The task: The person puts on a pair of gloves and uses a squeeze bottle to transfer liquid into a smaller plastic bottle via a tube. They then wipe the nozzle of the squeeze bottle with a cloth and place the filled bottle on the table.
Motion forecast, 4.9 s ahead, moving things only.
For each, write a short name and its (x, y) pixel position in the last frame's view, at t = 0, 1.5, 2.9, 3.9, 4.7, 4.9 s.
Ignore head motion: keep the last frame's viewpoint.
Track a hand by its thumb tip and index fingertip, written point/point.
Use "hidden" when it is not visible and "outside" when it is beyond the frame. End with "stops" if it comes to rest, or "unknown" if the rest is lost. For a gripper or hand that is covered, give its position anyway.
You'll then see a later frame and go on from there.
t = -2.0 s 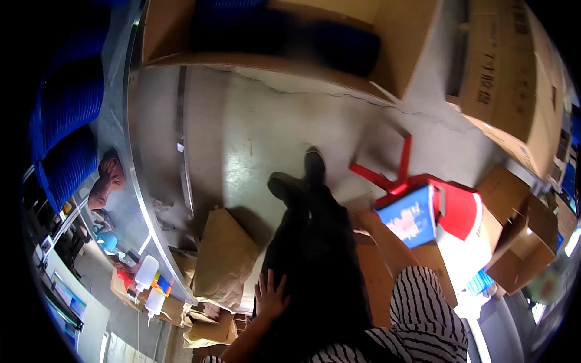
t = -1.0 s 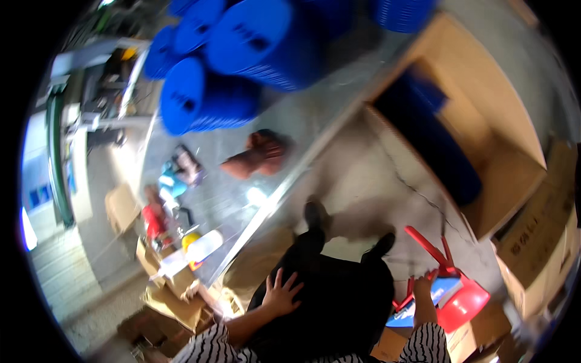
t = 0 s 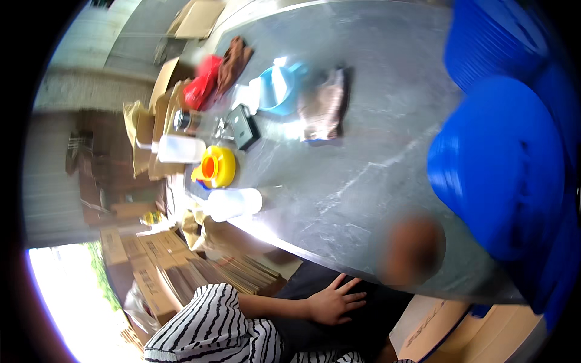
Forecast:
left hand: (348, 319)/(365, 301) (282, 313)/(284, 311) (268, 318)/(271, 310) (284, 300)/(289, 295) (289, 284)/(294, 282) (293, 278)/(295, 274)
right hand: (376, 314)/(377, 313) (372, 343)/(370, 337) (376, 362)/(374, 358) (367, 362)/(367, 358) (353, 292)/(356, 284) (329, 209)/(327, 191)

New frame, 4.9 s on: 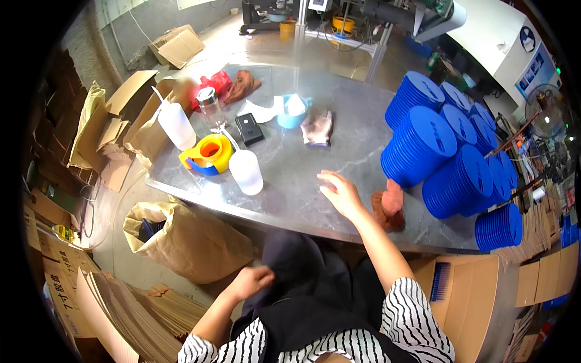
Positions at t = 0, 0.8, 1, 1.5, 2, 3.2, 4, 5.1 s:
left hand: (272, 278)/(271, 277) (315, 223)/(310, 214) (275, 263)/(269, 269) (268, 304)/(264, 304) (263, 304)/(260, 302) (307, 263)/(312, 252) (302, 191)/(309, 193) (312, 211)/(329, 192)
right hand: (321, 188)/(320, 176) (337, 221)/(343, 210) (366, 256)/(365, 243) (373, 331)/(371, 332) (375, 319)/(374, 320) (316, 235)/(315, 234) (283, 266)/(288, 264) (304, 275)/(307, 272)

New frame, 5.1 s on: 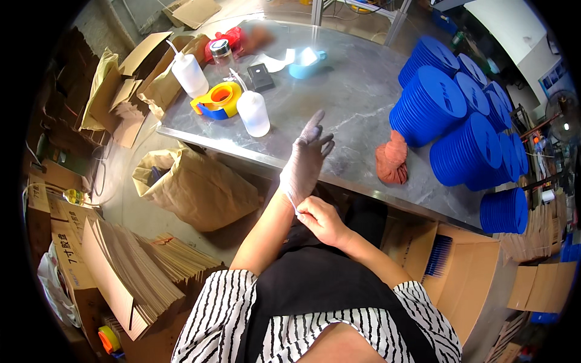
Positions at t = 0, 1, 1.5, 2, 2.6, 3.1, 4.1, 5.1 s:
small translucent squeeze bottle: (253, 114) (253, 114) (253, 114) (253, 114) (253, 114) (253, 114) (258, 117) (271, 127)
small nozzle cap with tube: (246, 93) (246, 93) (246, 93) (246, 93) (246, 93) (246, 93) (258, 95) (272, 114)
left hand: (314, 154)/(332, 137) (337, 174)/(346, 160) (316, 163)/(343, 161) (316, 184)/(320, 170) (266, 137)/(292, 129) (280, 158)/(298, 147) (278, 118)/(233, 101) (285, 137)/(258, 111)
right hand: (299, 215)/(302, 212) (342, 168)/(351, 152) (352, 168)/(360, 154) (303, 196)/(306, 190) (282, 201)/(290, 195) (278, 231)/(283, 229) (249, 111)/(260, 98) (275, 120)/(276, 90)

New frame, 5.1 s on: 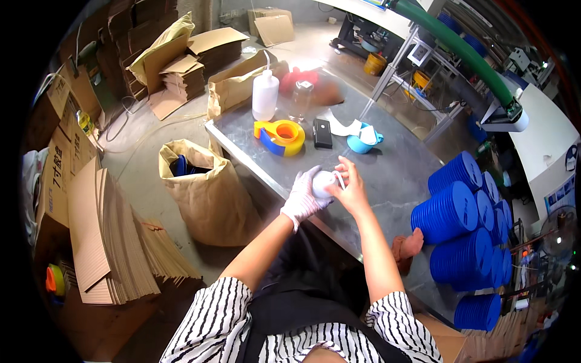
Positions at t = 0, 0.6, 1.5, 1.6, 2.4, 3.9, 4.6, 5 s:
large translucent squeeze bottle: (265, 97) (265, 97) (265, 97) (265, 97) (265, 97) (265, 97) (268, 99) (250, 96)
small nozzle cap with tube: (334, 178) (332, 178) (338, 171) (339, 170) (360, 162) (374, 191) (364, 173) (364, 173)
large nozzle cap with long tube: (268, 73) (268, 73) (268, 73) (268, 73) (268, 73) (268, 73) (268, 73) (241, 68)
left hand: (330, 200)/(317, 166) (332, 202)/(317, 167) (384, 351)/(416, 338) (384, 355)/(413, 341) (280, 287)/(299, 268) (259, 245)/(265, 214) (275, 77)/(264, 74) (247, 70)/(247, 66)
right hand: (331, 182)/(344, 158) (331, 183)/(347, 165) (324, 175)/(340, 165) (325, 174)/(341, 163) (357, 167)/(361, 158) (380, 188)/(375, 195) (365, 252)/(365, 245) (349, 249)/(347, 242)

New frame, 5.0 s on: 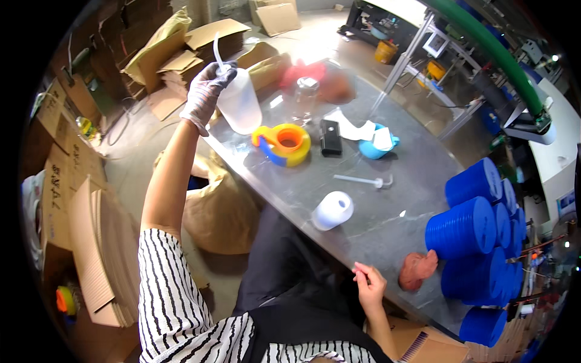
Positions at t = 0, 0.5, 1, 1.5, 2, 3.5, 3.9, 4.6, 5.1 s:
large translucent squeeze bottle: (239, 101) (279, 279) (340, 277) (341, 288) (330, 279) (378, 213) (379, 211) stops
large nozzle cap with long tube: (222, 69) (294, 311) (341, 296) (348, 302) (333, 300) (250, 214) (246, 214) (244, 216) (244, 218)
left hand: (230, 71)/(231, 65) (276, 249)/(290, 219) (334, 284)/(324, 259) (338, 284)/(337, 265) (333, 284)/(326, 246) (256, 181)/(247, 164) (252, 183)/(243, 168) (254, 184)/(243, 168) (255, 186)/(243, 170)
right hand: (357, 270)/(355, 263) (290, 305)/(293, 215) (320, 286)/(361, 258) (326, 296)/(361, 269) (325, 295)/(353, 266) (384, 236)/(393, 196) (389, 232)/(391, 193) (395, 229)/(390, 193) (395, 229)/(390, 192)

